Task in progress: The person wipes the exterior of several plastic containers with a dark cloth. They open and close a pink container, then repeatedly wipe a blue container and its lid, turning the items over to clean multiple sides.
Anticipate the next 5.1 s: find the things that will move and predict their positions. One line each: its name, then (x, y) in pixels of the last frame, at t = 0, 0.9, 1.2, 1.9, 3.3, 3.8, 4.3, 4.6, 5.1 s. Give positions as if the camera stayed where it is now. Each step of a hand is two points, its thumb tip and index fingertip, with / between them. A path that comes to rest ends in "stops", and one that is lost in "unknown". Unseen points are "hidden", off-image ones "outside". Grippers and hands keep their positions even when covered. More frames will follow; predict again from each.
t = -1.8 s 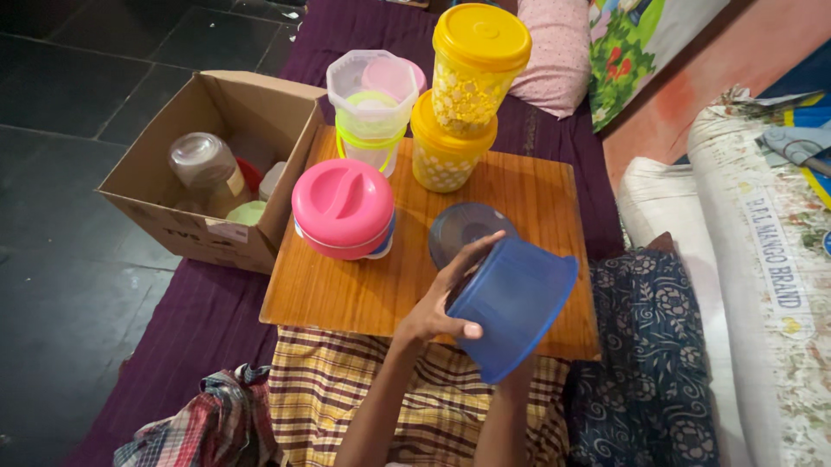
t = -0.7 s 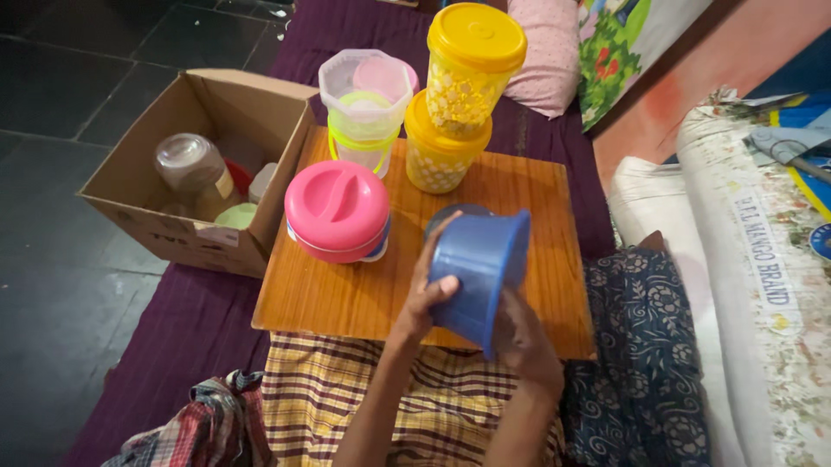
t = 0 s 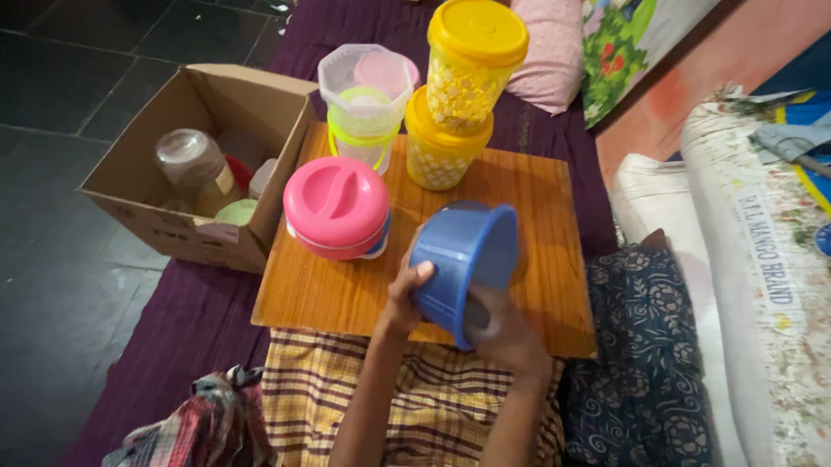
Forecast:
translucent blue plastic container: (464, 271) (488, 288) (476, 285) (473, 272) (478, 265) (477, 253) (496, 235) (509, 231) (477, 235)
dark maroon cloth: hidden (554, 255) (518, 260) (512, 297) hidden hidden hidden (530, 289) (639, 287)
left hand: (419, 268)/(449, 241) (462, 286)/(471, 234) (457, 273)/(473, 233) (462, 326)/(425, 216) (460, 279)/(457, 203) (459, 260)/(446, 201) (410, 238)/(432, 209) (429, 233)/(452, 216) (449, 236)/(453, 226)
right hand: (449, 309)/(457, 271) (528, 257)/(550, 239) (514, 273)/(520, 252) (509, 297)/(517, 319) (482, 298)/(477, 282) (492, 294)/(488, 262) (515, 287)/(531, 248) (569, 264)/(557, 238) (616, 271)/(635, 259)

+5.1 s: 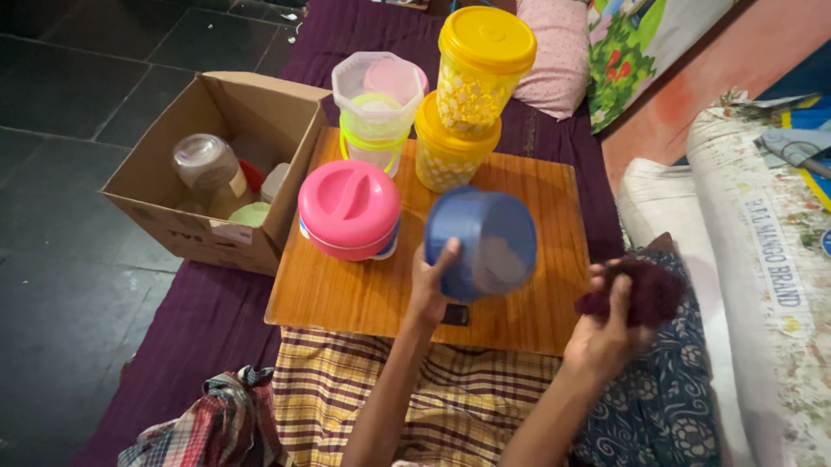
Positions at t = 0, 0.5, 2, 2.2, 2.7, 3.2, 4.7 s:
translucent blue plastic container: (480, 244) (486, 270) (450, 240) (455, 245) (445, 246) (462, 268) (449, 253)
dark maroon cloth: (639, 293) (534, 265) (487, 253) (499, 248) (479, 289) (513, 278) (465, 302)
left hand: (452, 245)/(457, 235) (473, 275)/(476, 273) (441, 257)/(445, 274) (448, 267)/(447, 279) (406, 255)/(421, 240) (438, 278)/(447, 277) (410, 247)/(423, 246)
right hand: (616, 278)/(635, 266) (518, 270)/(567, 229) (481, 291)/(492, 255) (496, 279)/(493, 246) (484, 293)/(487, 268) (526, 274)/(546, 260) (466, 304)/(463, 283)

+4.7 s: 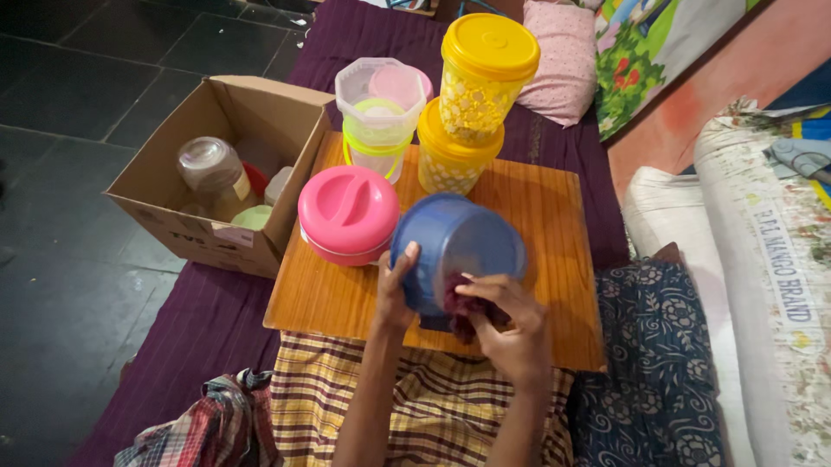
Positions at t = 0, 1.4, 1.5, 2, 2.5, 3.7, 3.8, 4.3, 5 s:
translucent blue plastic container: (451, 254) (475, 290) (470, 282) (464, 266) (496, 280) (512, 300) (501, 290) (449, 242) (441, 240)
dark maroon cloth: (465, 304) (526, 285) (518, 285) (529, 310) (559, 255) (547, 258) (545, 246) (501, 292) (498, 280)
left hand: (411, 247)/(425, 247) (467, 284)/(456, 291) (458, 282)/(453, 293) (424, 258)/(423, 281) (458, 293)/(447, 302) (474, 294)/(456, 318) (449, 268)/(442, 298) (376, 262)/(399, 233) (370, 265)/(402, 240)
right hand: (467, 305)/(464, 284) (531, 283)/(529, 264) (524, 295)/(514, 274) (532, 300)/(533, 281) (565, 280)/(569, 243) (567, 272)/(556, 258) (570, 270)/(556, 254) (507, 269)/(519, 259) (481, 301)/(498, 271)

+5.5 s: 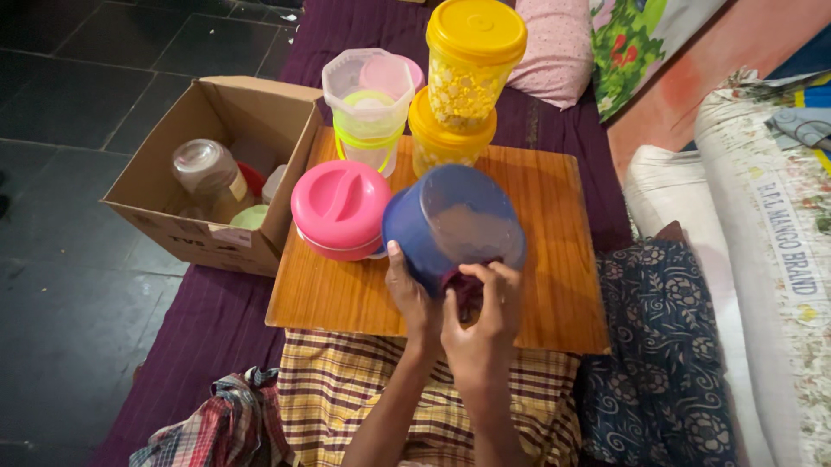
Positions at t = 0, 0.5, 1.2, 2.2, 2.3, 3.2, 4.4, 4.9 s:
translucent blue plastic container: (449, 231) (456, 217) (486, 258) (509, 239) (506, 238) (462, 231) (510, 272) (528, 300)
dark maroon cloth: (464, 288) (468, 272) (556, 263) (519, 262) (514, 260) (495, 287) (583, 249) (594, 275)
left hand: (388, 249)/(420, 233) (406, 266)/(446, 239) (506, 321)/(488, 296) (463, 263)/(489, 260) (445, 255)/(488, 254) (404, 241)/(425, 220) (430, 251)/(455, 266) (483, 275)/(490, 290)
right hand: (450, 291)/(469, 267) (449, 282)/(484, 250) (551, 257)/(567, 253) (484, 283)/(489, 271) (475, 289)/(476, 274) (496, 313)/(487, 299) (597, 264)/(596, 243) (599, 278)/(610, 260)

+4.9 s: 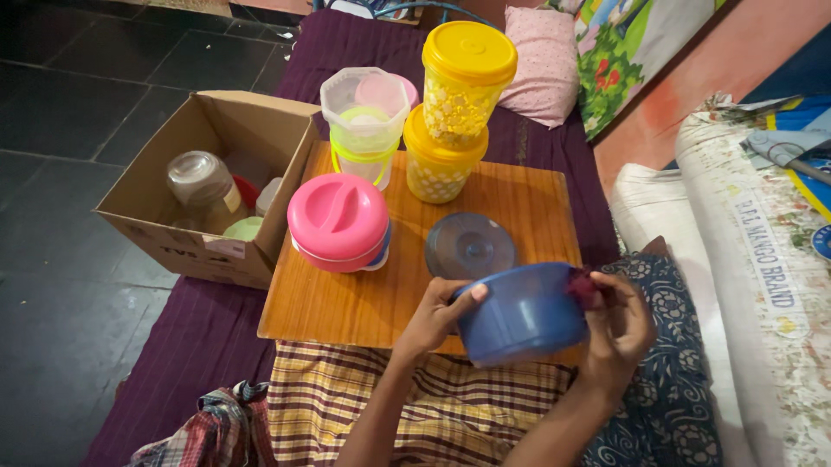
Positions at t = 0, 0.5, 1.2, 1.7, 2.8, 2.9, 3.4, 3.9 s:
translucent blue plastic container: (522, 314) (522, 323) (533, 264) (503, 295) (480, 267) (470, 259) (462, 269) (419, 253)
dark maroon cloth: (584, 289) (568, 303) (544, 285) (556, 281) (529, 297) (521, 292) (525, 250) (466, 272)
left hand: (478, 290)/(485, 305) (507, 306)/(495, 315) (477, 284)/(500, 286) (483, 279)/(484, 284) (431, 280)/(448, 259) (439, 281)/(453, 262) (460, 306)/(461, 297) (402, 288)/(409, 268)
right hand: (590, 291)/(599, 274) (573, 301)/(579, 278) (485, 307)/(485, 285) (559, 276)/(555, 260) (506, 304)/(527, 275) (489, 302)/(504, 269) (523, 294)/(516, 248) (480, 309)/(474, 259)

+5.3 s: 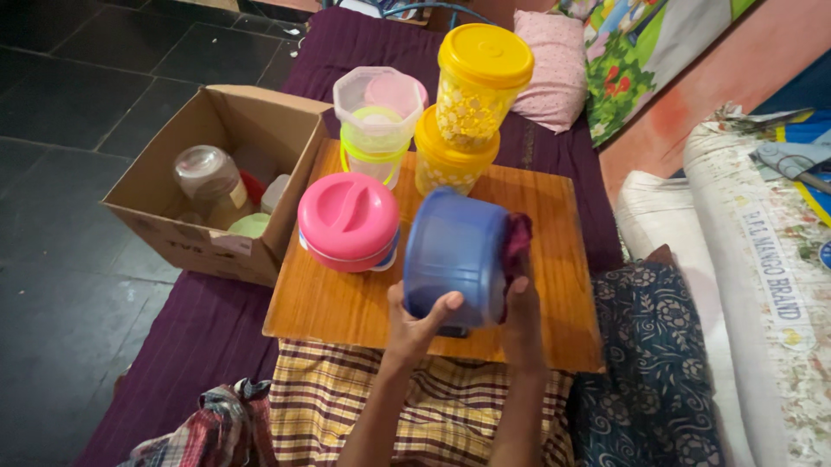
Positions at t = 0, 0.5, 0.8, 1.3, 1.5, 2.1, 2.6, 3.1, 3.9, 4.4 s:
translucent blue plastic container: (456, 259) (429, 240) (442, 236) (456, 264) (449, 254) (444, 244) (466, 245) (469, 264) (473, 278) (466, 274)
dark maroon cloth: (517, 250) (467, 274) (461, 264) (513, 247) (502, 246) (469, 282) (483, 305) (514, 297) (536, 290) (531, 287)
left hand: (457, 296)/(455, 289) (426, 283)/(405, 278) (439, 276)/(440, 281) (459, 295)/(454, 294) (439, 287)/(443, 278) (439, 272)/(437, 267) (466, 291)/(462, 294) (470, 287)/(465, 290) (462, 312)/(464, 296) (454, 307)/(458, 287)
right hand: (525, 280)/(508, 250) (483, 312)/(476, 256) (478, 307)/(484, 241) (513, 283)/(513, 237) (507, 280)/(500, 241) (477, 304)/(479, 269) (486, 319)/(527, 274) (516, 286)/(545, 262) (525, 275)/(559, 257) (518, 283)/(553, 256)

